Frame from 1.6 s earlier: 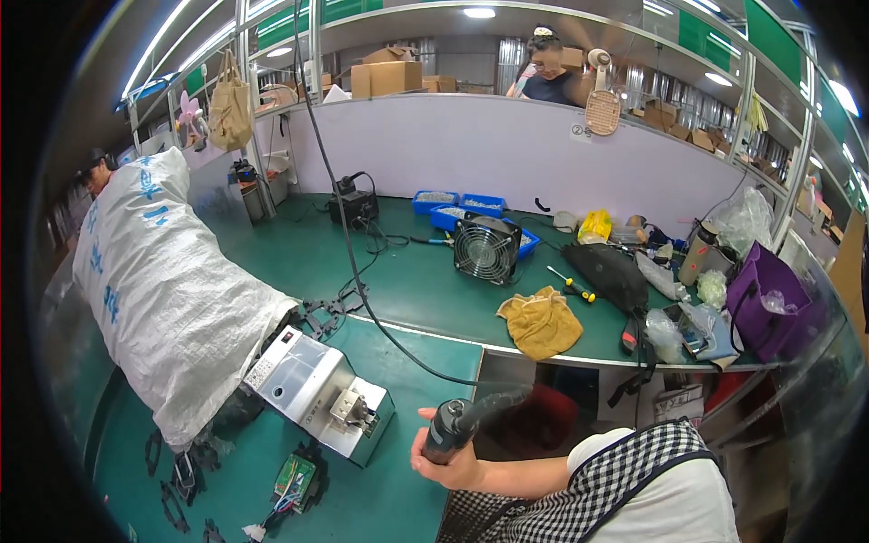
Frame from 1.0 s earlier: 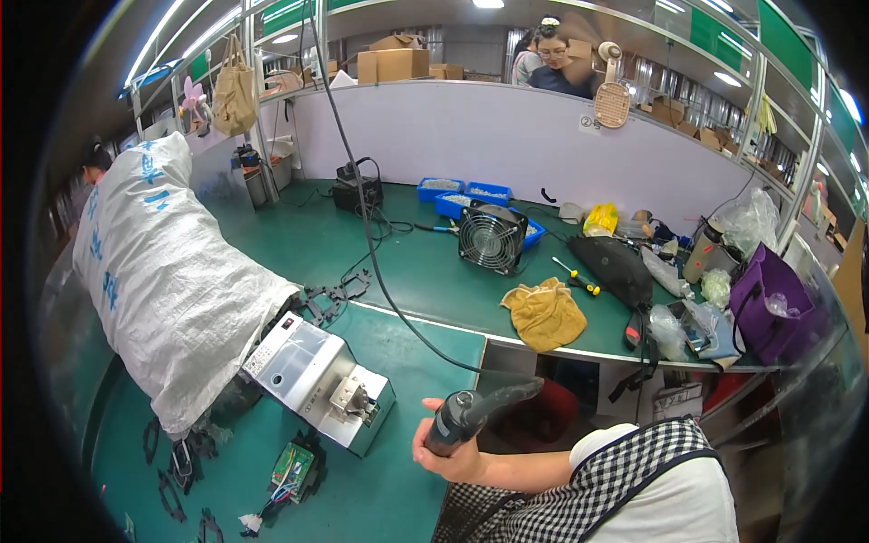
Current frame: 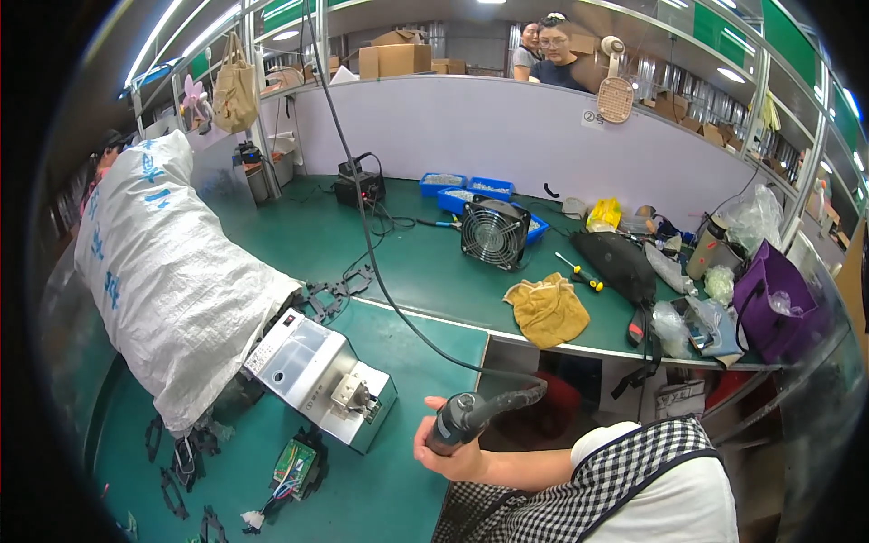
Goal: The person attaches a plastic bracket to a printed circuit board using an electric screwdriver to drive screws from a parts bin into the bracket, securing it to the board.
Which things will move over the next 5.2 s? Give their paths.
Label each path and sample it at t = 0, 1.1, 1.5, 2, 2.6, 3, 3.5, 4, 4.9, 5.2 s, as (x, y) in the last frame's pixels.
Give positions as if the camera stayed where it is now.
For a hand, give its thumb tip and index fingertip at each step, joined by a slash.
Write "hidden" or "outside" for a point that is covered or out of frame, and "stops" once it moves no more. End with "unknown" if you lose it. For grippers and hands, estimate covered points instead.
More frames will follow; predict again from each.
black electric screwdriver: (456, 424) (443, 427) (446, 430) (449, 428) (451, 433) (449, 434) (451, 431) (453, 430) (451, 444) (457, 439)

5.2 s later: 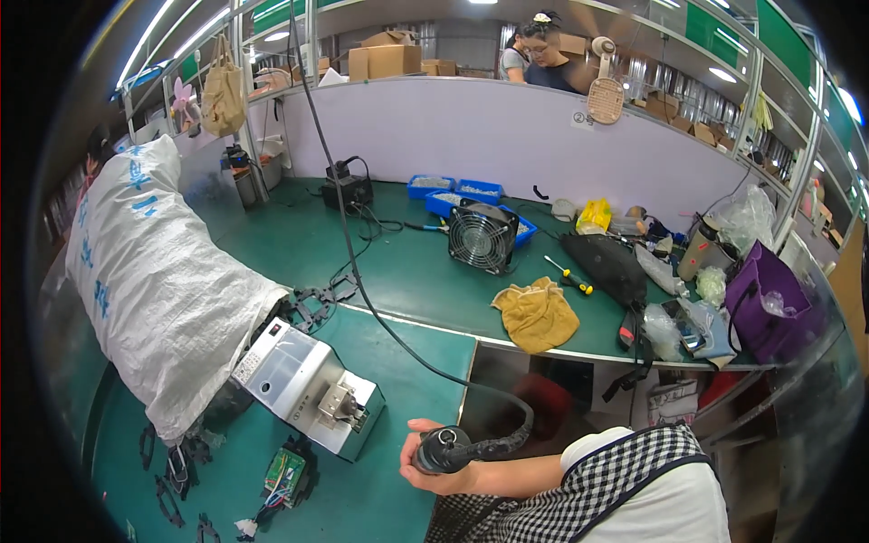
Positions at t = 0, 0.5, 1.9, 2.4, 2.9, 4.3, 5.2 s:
black electric screwdriver: (443, 451) (439, 450) (450, 456) (452, 460) (473, 450) (463, 443) (392, 323)
right hand: (401, 475)/(404, 423) (400, 474)/(407, 424) (405, 477)/(409, 424) (407, 477)/(413, 426) (419, 479)/(423, 433) (412, 471)/(423, 410) (349, 362)/(370, 277)

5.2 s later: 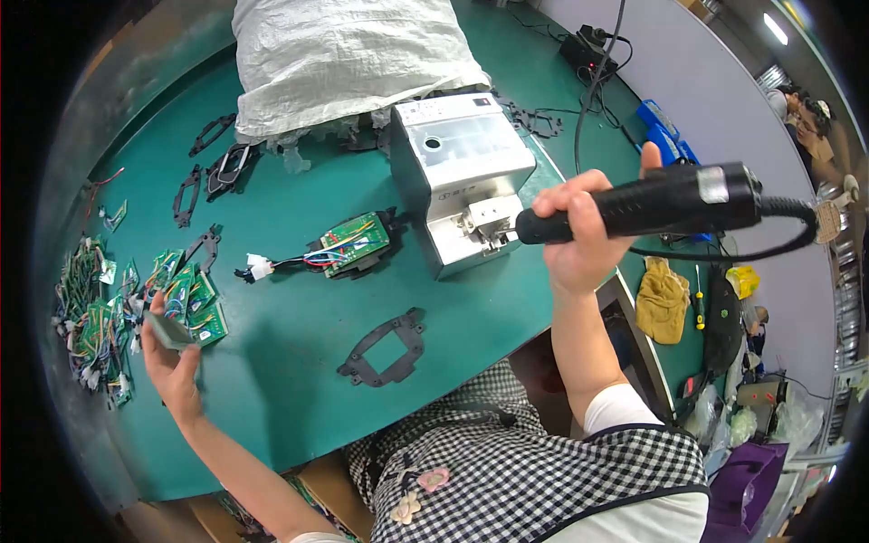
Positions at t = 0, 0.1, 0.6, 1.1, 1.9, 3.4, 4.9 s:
black electric screwdriver: (645, 206) (633, 201) (574, 175) (484, 243) (608, 166) (587, 193) (579, 272)
black plastic bracket: (384, 349) (384, 349) (384, 349) (383, 345) (419, 328) stops
green circuit board with wires: (168, 329) (148, 349) (358, 352) (388, 345) (410, 332) (407, 329) (409, 324)
left hand: (190, 346)/(158, 308) (163, 354)/(138, 323) (362, 376)/(337, 338) (400, 370)/(376, 334) (407, 363)/(390, 320) (395, 360)/(377, 337) (408, 354)/(376, 307)
right hand: (583, 200)/(649, 152) (561, 194)/(631, 144) (510, 205)/(549, 131) (396, 291)/(446, 199) (526, 180)/(589, 118) (497, 229)/(545, 148) (487, 293)/(548, 203)

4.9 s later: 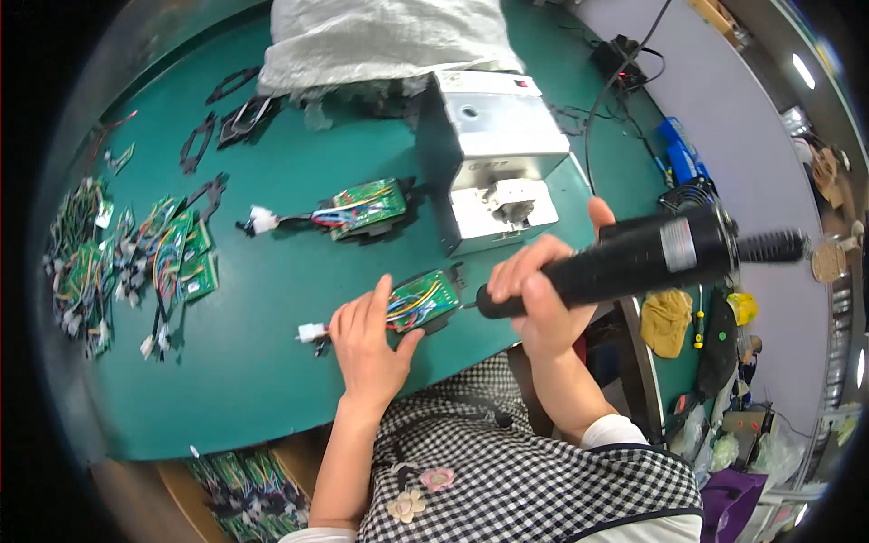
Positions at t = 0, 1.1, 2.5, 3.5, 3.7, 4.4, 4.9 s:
black electric screwdriver: (618, 262) (625, 280) (569, 331) (627, 369) (617, 334) (669, 206) (628, 249)
black plastic bracket: (426, 303) (396, 285) hidden hidden hidden hidden hidden
green circuit board with wires: (420, 300) (392, 285) (384, 230) stops
black plastic bracket: (247, 118) (247, 118) (373, 304) (400, 339) (411, 356) (411, 356) (422, 353)
black plastic bracket: hidden hidden (373, 314) (373, 297) stops
green circuit board with wires: hidden hidden (173, 246) (173, 246) (173, 246) (146, 292) (416, 350)
left hand: (409, 334)/(385, 278) (383, 318)/(368, 266) (341, 300)/(342, 283) (395, 317)/(375, 313) (341, 295)/(323, 279) (168, 322)/(134, 274) (398, 381)/(394, 332)
right hand: (524, 270)/(591, 190) (541, 289)/(589, 202) (481, 322)/(548, 267) (576, 351)/(628, 301) (566, 322)/(619, 278) (588, 193)/(646, 146) (568, 259)/(614, 182)

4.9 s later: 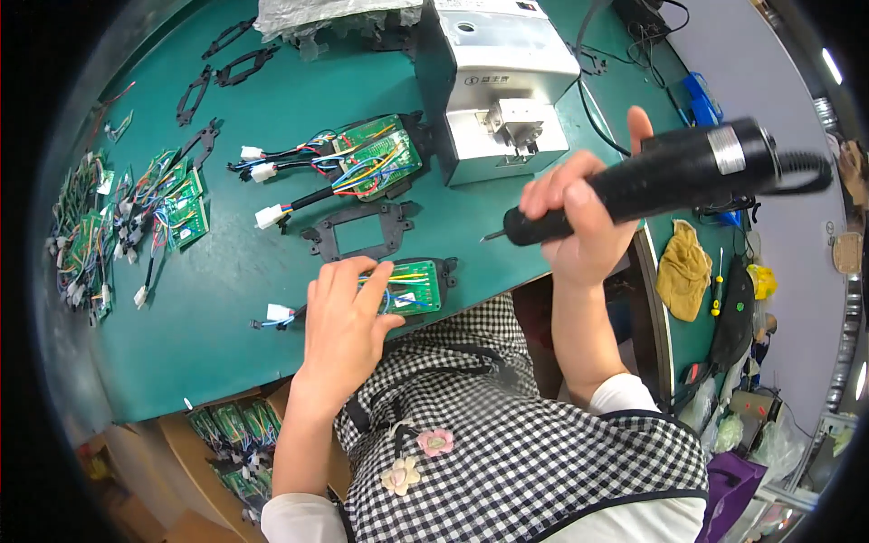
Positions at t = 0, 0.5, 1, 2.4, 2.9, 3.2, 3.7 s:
black electric screwdriver: (645, 181) (585, 194) (557, 199) (649, 65) (592, 201) (616, 203) (681, 261)
black plastic bracket: (414, 292) (420, 291) (417, 296) (439, 265) (441, 261) (443, 262) (447, 252)
green circuit board with wires: (405, 288) (409, 289) (411, 292) (430, 265) (431, 262) stops
left hand: (388, 322)/(384, 268) (397, 322)/(391, 274) (397, 327)/(388, 280) (416, 304)/(406, 254) (414, 297)/(409, 249) (419, 300)/(417, 252) (458, 294)/(455, 289)
right hand: (573, 184)/(630, 108) (455, 231)/(530, 136) (432, 264)/(443, 180) (542, 82)/(612, 23) (480, 237)/(547, 144) (513, 233)/(574, 144) (637, 260)/(686, 189)

